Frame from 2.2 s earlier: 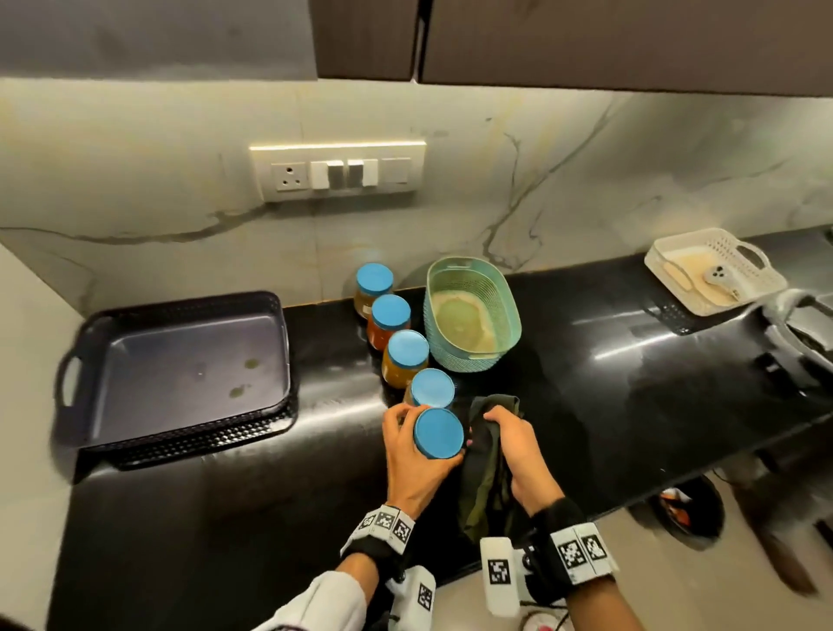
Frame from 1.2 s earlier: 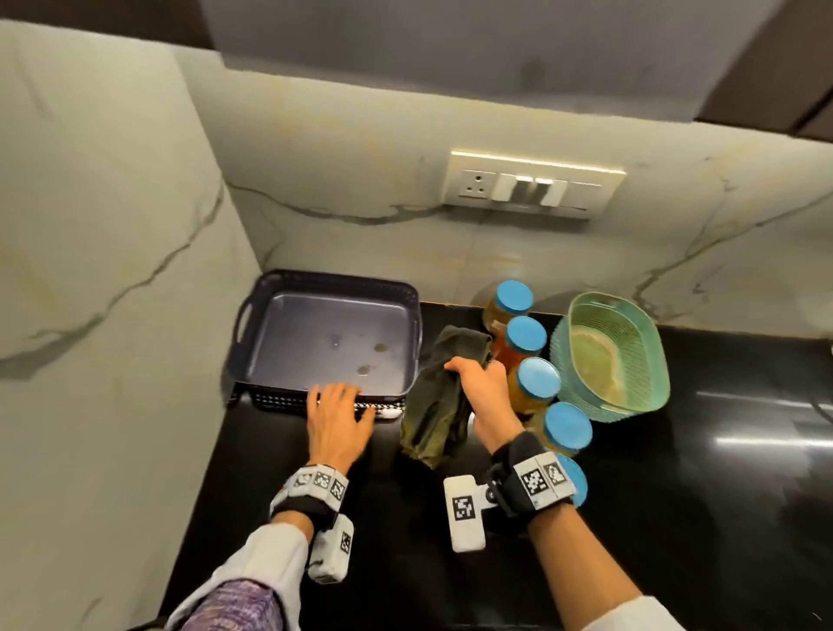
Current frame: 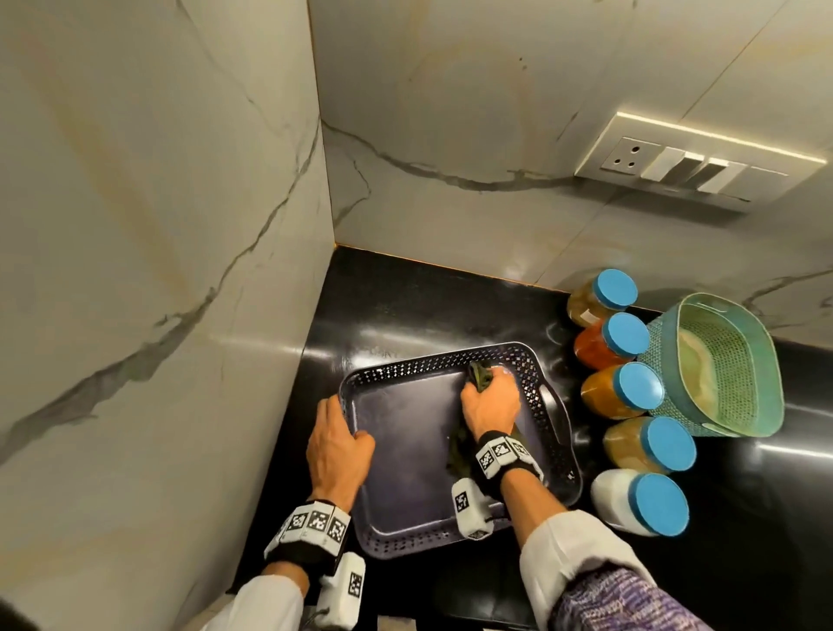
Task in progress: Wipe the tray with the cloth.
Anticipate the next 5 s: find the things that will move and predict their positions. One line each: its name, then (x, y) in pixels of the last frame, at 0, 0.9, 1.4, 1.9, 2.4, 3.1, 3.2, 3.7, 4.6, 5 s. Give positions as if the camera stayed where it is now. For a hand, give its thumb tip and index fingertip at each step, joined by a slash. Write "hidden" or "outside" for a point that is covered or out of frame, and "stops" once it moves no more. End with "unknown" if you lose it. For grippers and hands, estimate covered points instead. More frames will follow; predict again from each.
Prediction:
dark purple plastic tray: (445, 446) (450, 451) (456, 442) (446, 429) (444, 405) (438, 396) (438, 395) (444, 390) (425, 370) (422, 373)
dark green cloth: (469, 419) (428, 448) (431, 399) (410, 388) (438, 365) (431, 395) (425, 408) (458, 374) (428, 391) (424, 373)
left hand: (357, 442)/(349, 419) (359, 410)/(360, 369) (342, 422)/(340, 410) (325, 371)/(327, 364) (360, 449)/(341, 420) (344, 451)/(348, 426) (343, 442)/(348, 419) (379, 440)/(335, 423) (342, 427)/(318, 383) (340, 427)/(318, 380)
right hand: (468, 385)/(478, 384) (387, 445)/(365, 406) (429, 371)/(426, 354) (382, 421)/(348, 402) (398, 369)/(389, 330) (413, 423)/(368, 400) (410, 440)/(365, 427) (466, 354)/(446, 330) (425, 408)/(380, 379) (446, 369)/(414, 335)

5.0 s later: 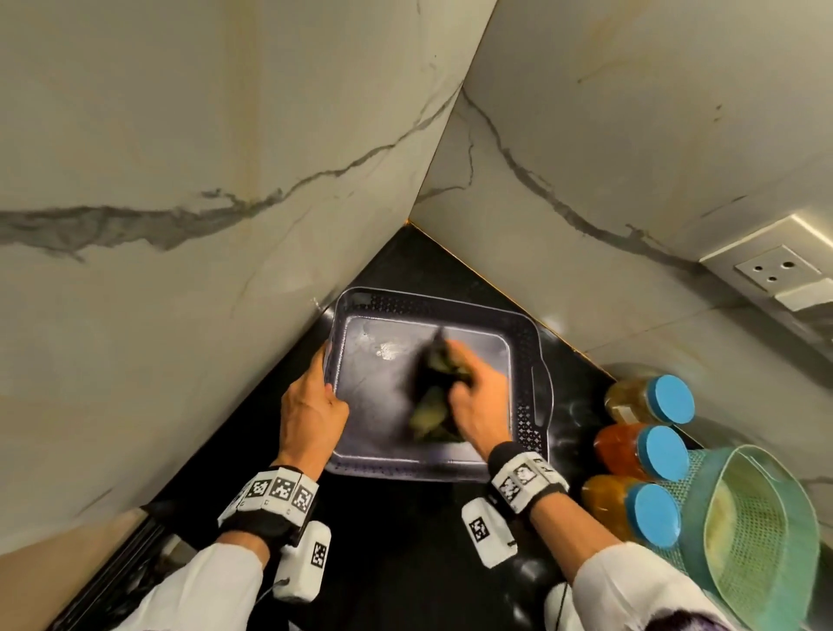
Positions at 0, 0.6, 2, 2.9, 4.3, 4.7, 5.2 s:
dark purple plastic tray: (433, 386) (440, 376) (434, 384) (431, 402) (422, 451) (437, 501) (433, 498)
dark green cloth: (436, 388) (420, 364) (420, 427) (433, 485) (457, 560) (530, 547) outside
left hand: (328, 400)/(329, 343) (330, 401)/(337, 338) (327, 397)/(333, 356) (325, 396)/(332, 376) (355, 413)/(326, 375) (382, 389)/(379, 381) (364, 384)/(372, 370)
right hand: (461, 396)/(444, 346) (410, 357)/(406, 318) (404, 460)/(355, 445) (355, 500)/(354, 499) (388, 626)/(395, 605) (518, 630)/(521, 610) outside

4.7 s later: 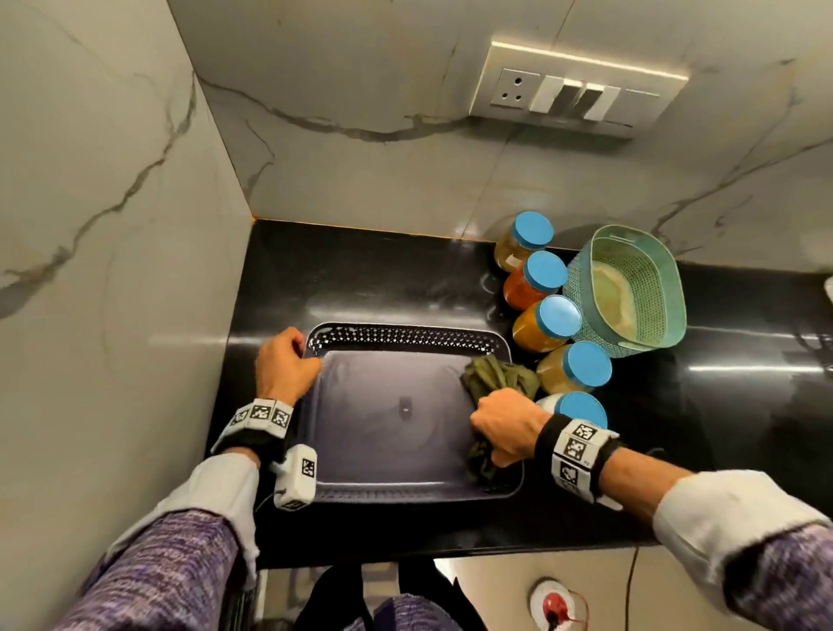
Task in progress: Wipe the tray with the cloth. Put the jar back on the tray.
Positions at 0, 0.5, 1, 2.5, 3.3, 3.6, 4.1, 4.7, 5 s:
dark purple plastic tray: (407, 411) (403, 411) (386, 390) (388, 380) (384, 368) (357, 349) (335, 274) stops
dark green cloth: (495, 397) (500, 470) (401, 453) (434, 351) (620, 290) stops
blue-lidded jar of pale yellow powder: (575, 368) (575, 368) (575, 368) (575, 368) (575, 368) (575, 368) (575, 368) (571, 367) (558, 366)
left hand: (312, 361)/(306, 356) (293, 366)/(294, 352) (272, 383)/(266, 370) (323, 346)/(309, 315) (445, 440)/(443, 414) (399, 426)/(404, 407) (304, 346)/(308, 332) (563, 351)/(587, 312) (548, 352)/(560, 325)
right hand: (504, 450)/(502, 438) (436, 510)/(441, 509) (358, 526)/(360, 513) (466, 318)/(449, 320) (548, 318)/(543, 320) (461, 361)/(472, 356) (404, 320)/(418, 329) (573, 372)/(610, 346) (554, 373)/(582, 344)

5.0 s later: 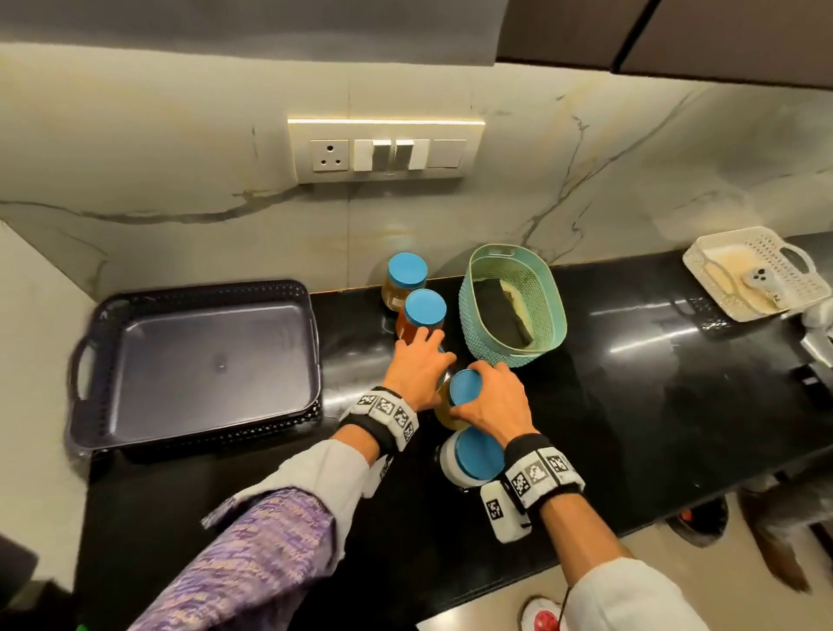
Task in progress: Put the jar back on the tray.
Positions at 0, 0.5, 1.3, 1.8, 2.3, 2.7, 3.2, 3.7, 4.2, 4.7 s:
blue-lidded jar of pale yellow powder: (461, 396) (265, 323) (189, 314) stops
blue-lidded jar of orange-yellow powder: (436, 360) (196, 308) (134, 312) (134, 314) (137, 314) (123, 314) stops
blue-lidded jar of red powder: (420, 315) (420, 315) (420, 315) (420, 315) (420, 315) (420, 315) (422, 319) (415, 321) (390, 330) (314, 286)
blue-lidded jar of brown powder: (404, 280) (404, 280) (404, 280) (404, 280) (404, 280) (404, 280) (416, 277) (389, 288) (366, 296) (252, 286)
left hand: (439, 390)/(447, 359) (217, 335)/(192, 280) (155, 322)/(117, 281) (137, 312)/(128, 285) (143, 319)/(123, 272) (290, 285)/(295, 264) (429, 279)/(423, 247) (402, 294)/(398, 265) (382, 304)/(374, 274) (246, 311)/(250, 258)
right hand: (448, 409)/(471, 372) (240, 335)/(266, 285) (169, 322)/(184, 264) (177, 320)/(161, 280) (161, 328)/(183, 276) (379, 292)/(377, 275) (417, 325)/(441, 300) (411, 330)/(444, 312) (400, 347)/(388, 300) (292, 282)/(334, 250)

